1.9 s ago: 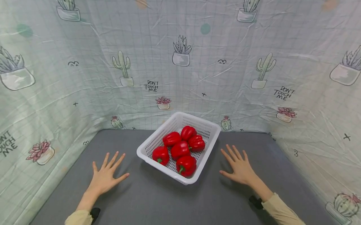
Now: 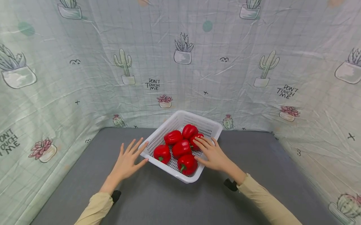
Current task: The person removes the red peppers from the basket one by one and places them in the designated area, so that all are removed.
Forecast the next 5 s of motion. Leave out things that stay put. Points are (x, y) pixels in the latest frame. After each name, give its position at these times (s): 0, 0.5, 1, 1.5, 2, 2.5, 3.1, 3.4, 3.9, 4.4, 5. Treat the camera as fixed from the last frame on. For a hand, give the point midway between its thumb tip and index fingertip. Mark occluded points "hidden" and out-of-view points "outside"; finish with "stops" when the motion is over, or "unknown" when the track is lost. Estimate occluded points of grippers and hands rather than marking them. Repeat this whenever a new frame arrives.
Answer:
red bell pepper: (182, 149) (182, 149) (182, 149) (182, 149) (182, 149) (181, 149) (181, 149) (182, 148) (185, 147) (188, 146) (194, 145)
left hand: (146, 152) (150, 147) stops
right hand: (193, 150) (188, 149) (187, 145) (185, 145) (184, 146) (183, 148) (182, 148) (182, 148) (184, 149) (186, 147) (189, 147)

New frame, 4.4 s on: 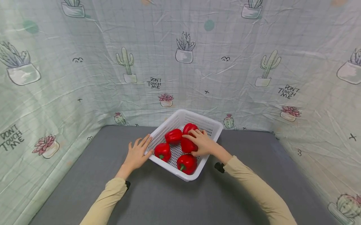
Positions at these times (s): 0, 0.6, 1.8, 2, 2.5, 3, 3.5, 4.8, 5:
red bell pepper: (189, 144) (195, 143) (210, 139) (213, 139) (224, 138) (230, 138) (233, 138) (232, 134) (231, 134)
right hand: (186, 146) (190, 145) (204, 139) (207, 139) (219, 139) (226, 138) (230, 137) (229, 133) (228, 133)

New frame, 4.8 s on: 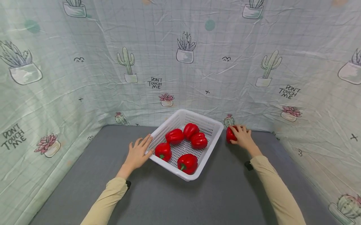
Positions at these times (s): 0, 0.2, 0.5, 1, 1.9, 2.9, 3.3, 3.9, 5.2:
right hand: (229, 133) (228, 133) (228, 134) (229, 134) (228, 135) (225, 135) (218, 135) (206, 134) (198, 137)

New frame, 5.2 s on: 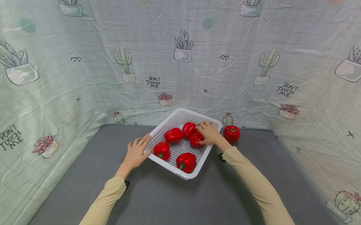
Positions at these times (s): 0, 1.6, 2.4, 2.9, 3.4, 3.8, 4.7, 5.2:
red bell pepper: (197, 139) (196, 139) (195, 138) (196, 136) (199, 135) (202, 134) (211, 134) (218, 137)
right hand: (196, 136) (195, 138) (193, 138) (195, 137) (196, 135) (198, 136) (205, 136) (212, 137)

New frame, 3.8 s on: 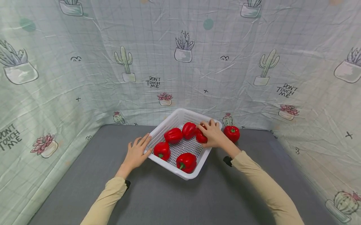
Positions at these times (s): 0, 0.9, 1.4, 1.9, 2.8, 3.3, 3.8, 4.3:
red bell pepper: (202, 134) (211, 135) (218, 137) (227, 140) (239, 143) (242, 142) (245, 139) (247, 136)
right hand: (198, 136) (205, 136) (213, 137) (221, 140) (235, 144) (240, 143) (242, 139) (245, 135)

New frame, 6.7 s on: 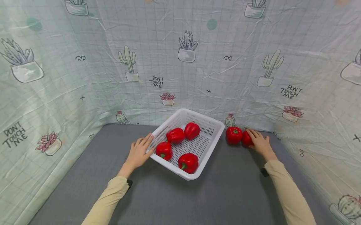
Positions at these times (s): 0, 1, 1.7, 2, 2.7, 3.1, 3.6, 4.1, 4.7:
right hand: (248, 138) (239, 138) (216, 148) (206, 152) (191, 157) (187, 158) (184, 161) (182, 161) (180, 163)

